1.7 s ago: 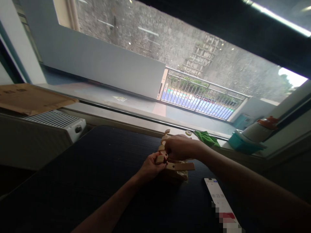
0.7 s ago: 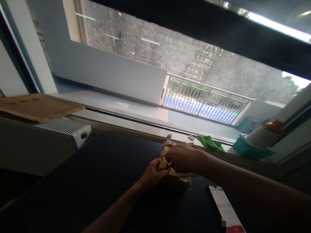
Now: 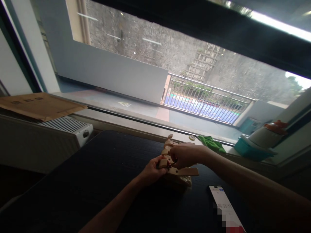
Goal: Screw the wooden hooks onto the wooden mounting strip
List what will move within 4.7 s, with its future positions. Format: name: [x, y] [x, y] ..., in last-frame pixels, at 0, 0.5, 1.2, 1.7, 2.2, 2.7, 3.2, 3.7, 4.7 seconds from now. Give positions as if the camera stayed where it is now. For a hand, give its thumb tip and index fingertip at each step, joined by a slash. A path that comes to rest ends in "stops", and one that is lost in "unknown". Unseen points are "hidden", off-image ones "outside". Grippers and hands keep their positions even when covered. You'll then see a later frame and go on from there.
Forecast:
right hand: [177, 168]/[175, 163] [176, 165]/[176, 165] [181, 164]/[174, 159] [174, 159]/[177, 160] [176, 162]/[175, 162] [177, 162]/[178, 164] [176, 166]/[174, 158] [177, 157]/[177, 160] [177, 157]/[181, 160]

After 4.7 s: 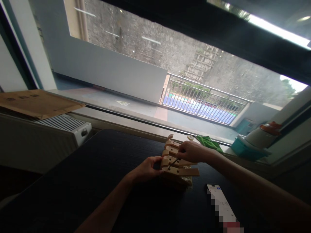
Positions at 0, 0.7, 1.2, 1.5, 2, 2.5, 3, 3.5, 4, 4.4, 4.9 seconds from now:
wooden rack with hooks: [175, 164] [176, 164] [176, 164] [176, 164] [176, 164] [178, 166] [178, 166] [178, 167] [181, 166] stops
small black-handled screwdriver: [177, 160] [176, 160] [176, 162] [177, 162] [177, 163] [179, 164] [179, 166] [180, 165] [193, 166] [182, 176] [182, 174]
left hand: [168, 173]/[171, 161] [169, 176]/[173, 164] [170, 176]/[173, 166] [170, 177]/[173, 165] [170, 176]/[173, 166] [172, 176]/[175, 166] [171, 177]/[173, 166] [167, 175]/[168, 159] [172, 183]/[175, 169] [176, 184]/[177, 176] [175, 181]/[176, 175]
right hand: [177, 156]/[181, 159] [180, 159]/[183, 163] [180, 161]/[184, 165] [181, 161]/[184, 164] [179, 162]/[183, 165] [182, 164]/[187, 168] [181, 166]/[184, 171] [183, 164]/[187, 169] [193, 170]/[191, 169] [178, 180]/[180, 180] [177, 177]/[179, 176]

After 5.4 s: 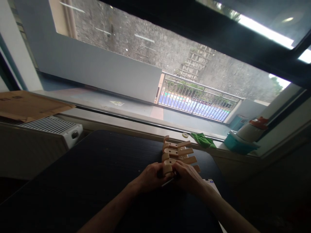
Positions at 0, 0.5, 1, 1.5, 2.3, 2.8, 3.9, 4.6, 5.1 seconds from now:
small black-handled screwdriver: [173, 179] [171, 174] [169, 178] [168, 178] [194, 176] [203, 187] [207, 187] [173, 183] [174, 178]
left hand: [171, 177]/[169, 173] [169, 178]/[169, 172] [169, 177]/[169, 173] [170, 178]/[169, 173] [168, 178]/[171, 170] [167, 176]/[164, 169] [165, 174]/[164, 168] [171, 178]/[170, 172] unknown
right hand: [173, 175]/[173, 175] [171, 175]/[176, 175] [171, 177]/[172, 174] [174, 176]/[174, 174] [196, 176]/[193, 178] [201, 186]/[198, 185] [204, 188]/[200, 187] [177, 175]/[174, 177] [176, 175]/[173, 174]

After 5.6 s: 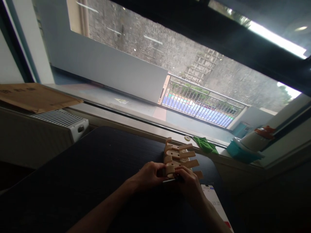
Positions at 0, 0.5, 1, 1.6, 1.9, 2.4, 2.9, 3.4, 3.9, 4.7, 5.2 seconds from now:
small black-handled screwdriver: [175, 179] [177, 182] [172, 184] [179, 185] [180, 184] [194, 177] [185, 170] [179, 171] [183, 166] [179, 169] [180, 168]
right hand: [176, 178]/[172, 176] [180, 180]/[175, 177] [176, 179]/[170, 176] [183, 183]/[173, 173] [181, 182]/[171, 178] [193, 182]/[189, 174] [192, 170]/[187, 175] [187, 169]/[183, 176] [188, 168]/[183, 170] [183, 167]/[185, 170] [187, 166]/[184, 169]

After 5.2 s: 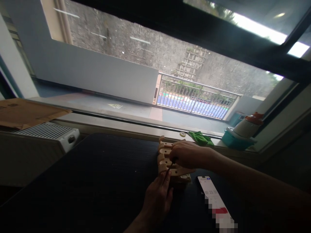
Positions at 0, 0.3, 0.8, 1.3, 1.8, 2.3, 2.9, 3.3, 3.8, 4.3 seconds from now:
right hand: [179, 161]/[176, 164] [173, 159]/[176, 160] [173, 160]/[176, 164] [176, 160]/[175, 163] [177, 162]/[174, 164] [176, 164]/[176, 163] [174, 162]/[176, 163] [172, 159]/[175, 163] [176, 162]/[174, 165] [177, 166]/[175, 166]

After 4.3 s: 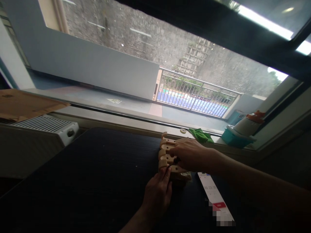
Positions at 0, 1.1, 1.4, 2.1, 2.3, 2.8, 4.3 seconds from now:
small black-handled screwdriver: [175, 160] [175, 160] [175, 162] [175, 160] [179, 160] [194, 180] [184, 167]
left hand: [168, 182]/[172, 167] [169, 183]/[172, 167] [168, 186]/[173, 171] [163, 177]/[164, 174] [162, 173]/[159, 161] [167, 179]/[166, 168] [169, 176]/[162, 158]
right hand: [178, 162]/[177, 162] [176, 160]/[180, 164] [177, 159]/[181, 163] [179, 159]/[182, 163] [182, 159]/[186, 163] [196, 186]/[193, 182] [183, 169]/[180, 166]

